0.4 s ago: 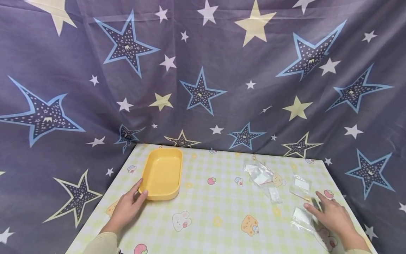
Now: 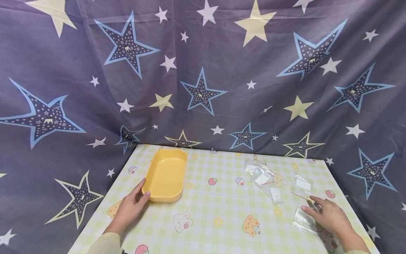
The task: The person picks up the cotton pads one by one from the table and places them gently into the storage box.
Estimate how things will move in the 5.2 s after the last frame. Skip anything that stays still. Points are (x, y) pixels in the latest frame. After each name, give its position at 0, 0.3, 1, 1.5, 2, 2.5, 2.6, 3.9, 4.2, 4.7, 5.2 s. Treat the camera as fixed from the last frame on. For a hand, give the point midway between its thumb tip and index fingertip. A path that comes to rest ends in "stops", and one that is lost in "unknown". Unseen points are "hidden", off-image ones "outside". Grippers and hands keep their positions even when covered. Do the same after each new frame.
yellow plastic storage box: (166, 175) (171, 176) (176, 176) stops
cotton pad in clear packet: (304, 220) (304, 220) (305, 218) (303, 211) (294, 202) (276, 191) (272, 189) (199, 176) (191, 176) (180, 188) (178, 190)
left hand: (143, 184) (147, 184) (154, 185) stops
right hand: (300, 200) (297, 205) (300, 206) (300, 200) (291, 192) (274, 182) (271, 181) (201, 170) (195, 170) (186, 170) (191, 172)

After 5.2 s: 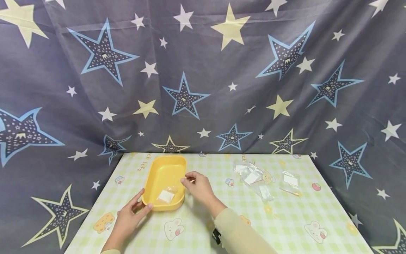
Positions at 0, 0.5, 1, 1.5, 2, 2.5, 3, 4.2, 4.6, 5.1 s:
cotton pad in clear packet: (291, 181) (291, 181) (291, 181) (291, 181) (287, 181) (286, 181) (287, 181) (282, 183) (281, 182) (269, 179)
right hand: (179, 177) (206, 178) (253, 177) (288, 179) (287, 183) (285, 184) (287, 186) (288, 177) (286, 173) (273, 167)

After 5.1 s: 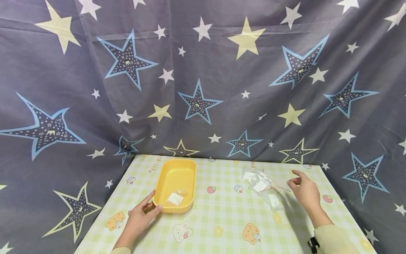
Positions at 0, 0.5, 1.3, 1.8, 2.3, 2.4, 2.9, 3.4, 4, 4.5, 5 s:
cotton pad in clear packet: (281, 186) (266, 183) (252, 181) (237, 180) (215, 180) (211, 180) (192, 183) (182, 187) (175, 185) (176, 189) (178, 188)
right hand: (284, 175) (269, 173) (256, 173) (240, 173) (219, 175) (214, 174) (196, 176) (186, 181) (172, 181) (172, 187) (191, 186)

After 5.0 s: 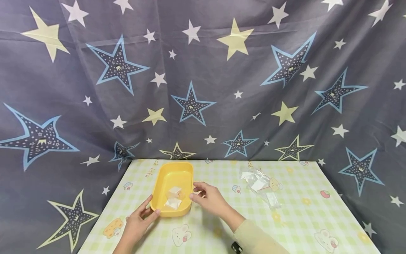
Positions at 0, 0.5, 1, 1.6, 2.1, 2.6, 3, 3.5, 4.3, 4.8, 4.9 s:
right hand: (187, 188) (210, 187) (235, 186) (261, 188) (267, 192) (265, 195) (264, 196) (264, 197) (267, 197) (271, 197) (272, 197)

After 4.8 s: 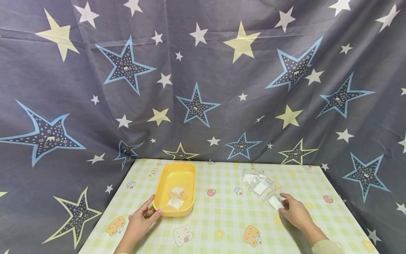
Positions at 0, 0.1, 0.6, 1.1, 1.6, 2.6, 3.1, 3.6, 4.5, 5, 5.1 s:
cotton pad in clear packet: (275, 202) (275, 202) (275, 202) (276, 199) (270, 191) (227, 181) (198, 183) (179, 193) (178, 202) stops
right hand: (274, 200) (275, 200) (276, 198) (278, 192) (272, 185) (228, 174) (199, 176) (180, 184) (224, 183) (268, 185) (274, 185)

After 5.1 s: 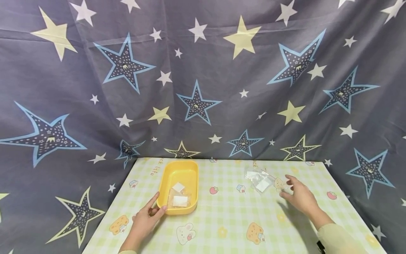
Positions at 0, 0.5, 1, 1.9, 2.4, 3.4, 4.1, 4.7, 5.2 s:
cotton pad in clear packet: (263, 185) (263, 185) (262, 186) (267, 191) (271, 198) (270, 198) (269, 198) (260, 196) (240, 188)
right hand: (276, 183) (274, 186) (265, 187) (265, 192) (265, 196) (265, 198) (264, 195) (256, 191) (237, 184)

